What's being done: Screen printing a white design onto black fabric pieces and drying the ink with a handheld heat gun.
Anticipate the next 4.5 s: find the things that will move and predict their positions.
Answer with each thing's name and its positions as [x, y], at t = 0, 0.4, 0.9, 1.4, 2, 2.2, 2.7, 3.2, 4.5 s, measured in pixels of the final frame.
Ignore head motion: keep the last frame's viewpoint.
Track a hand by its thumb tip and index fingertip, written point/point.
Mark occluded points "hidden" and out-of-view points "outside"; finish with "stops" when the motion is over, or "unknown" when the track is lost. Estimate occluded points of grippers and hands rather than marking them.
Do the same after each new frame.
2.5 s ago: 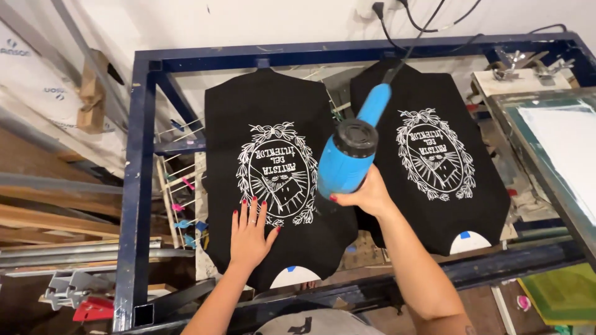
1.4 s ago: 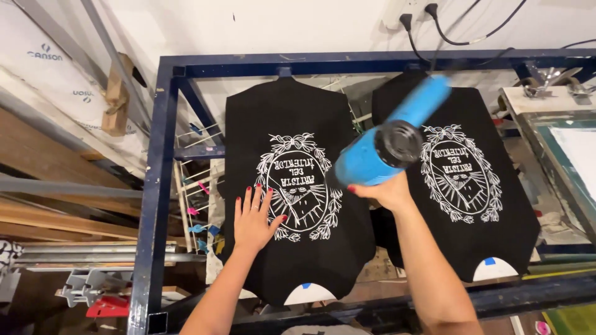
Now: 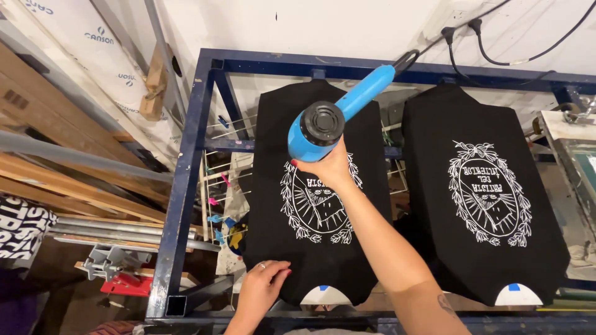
blue heat gun: [319, 130] [332, 104] [392, 78] [413, 88] [433, 96] [412, 99] [395, 97] [453, 89] [529, 211]
left hand: [288, 271]/[288, 265] [302, 236]/[286, 207] [322, 182]/[302, 150] [338, 192]/[325, 157] [316, 185]/[298, 159] [311, 179]/[287, 155] [328, 230]/[328, 198] [352, 177]/[339, 146] [337, 237]/[332, 207]
right hand: [294, 163]/[314, 124] [311, 141]/[335, 101] [355, 112]/[395, 77] [372, 117]/[406, 82] [390, 128]/[420, 93] [368, 132]/[393, 99] [353, 126]/[378, 97] [402, 127]/[436, 91] [483, 235]/[517, 196]

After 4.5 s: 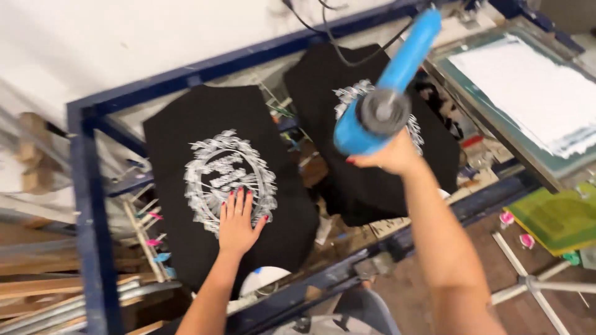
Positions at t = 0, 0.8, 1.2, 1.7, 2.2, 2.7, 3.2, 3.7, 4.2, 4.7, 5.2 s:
blue heat gun: [374, 121] [389, 86] [399, 80] [432, 56] [405, 82] [380, 81] [379, 76] [374, 91] [392, 98] [418, 87] [426, 75]
left hand: [265, 219]/[249, 195] [357, 246]/[363, 255] [360, 200]/[345, 190] [386, 150]/[357, 134] [349, 173]/[335, 157] [324, 223]/[340, 182] [343, 207]/[326, 199] [324, 211]/[332, 201] [355, 206]/[339, 187] [340, 206]/[330, 194] [382, 150]/[358, 137]
right hand: [351, 158]/[362, 113] [396, 124]/[381, 99] [398, 116]/[389, 87] [420, 101]/[418, 64] [403, 124]/[395, 91] [378, 123]/[370, 91] [380, 120]/[372, 83] [386, 127]/[368, 95] [399, 132]/[380, 105] [417, 125]/[404, 92] [423, 118]/[417, 78]

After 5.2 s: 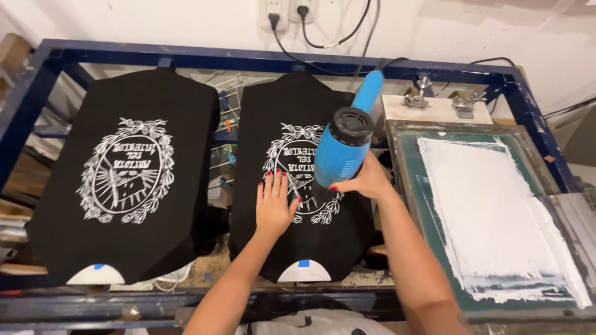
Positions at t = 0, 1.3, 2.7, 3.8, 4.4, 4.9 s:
blue heat gun: [345, 145] [364, 153] [384, 149] [364, 121] [338, 114] [325, 98]
left hand: [299, 200]/[283, 177] [299, 252]/[287, 219] [153, 297]/[118, 286] [198, 270]/[191, 302] [200, 277]/[203, 298] [203, 275]/[204, 296]
right hand: [325, 187]/[335, 143] [345, 188]/[353, 155] [355, 177]/[373, 139] [341, 154]/[352, 124] [316, 148]/[328, 115] [298, 127]/[321, 97]

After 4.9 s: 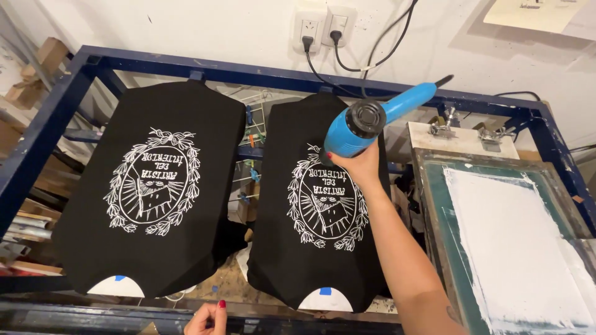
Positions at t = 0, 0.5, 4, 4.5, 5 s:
blue heat gun: [357, 128] [330, 124] [413, 138] [414, 175] [389, 189]
right hand: [328, 156]/[352, 126] [310, 159]/[325, 128] [379, 167]/[409, 134] [385, 207]/[406, 173] [362, 220]/[375, 186]

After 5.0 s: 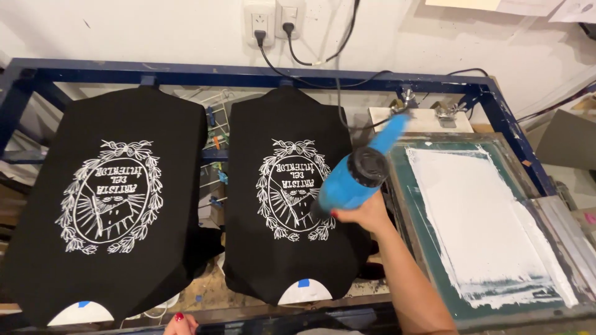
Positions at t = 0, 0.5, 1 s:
blue heat gun: [356, 179] [310, 171] [289, 144]
right hand: [333, 212]/[342, 177] [293, 207]/[296, 173] [274, 182]/[276, 150]

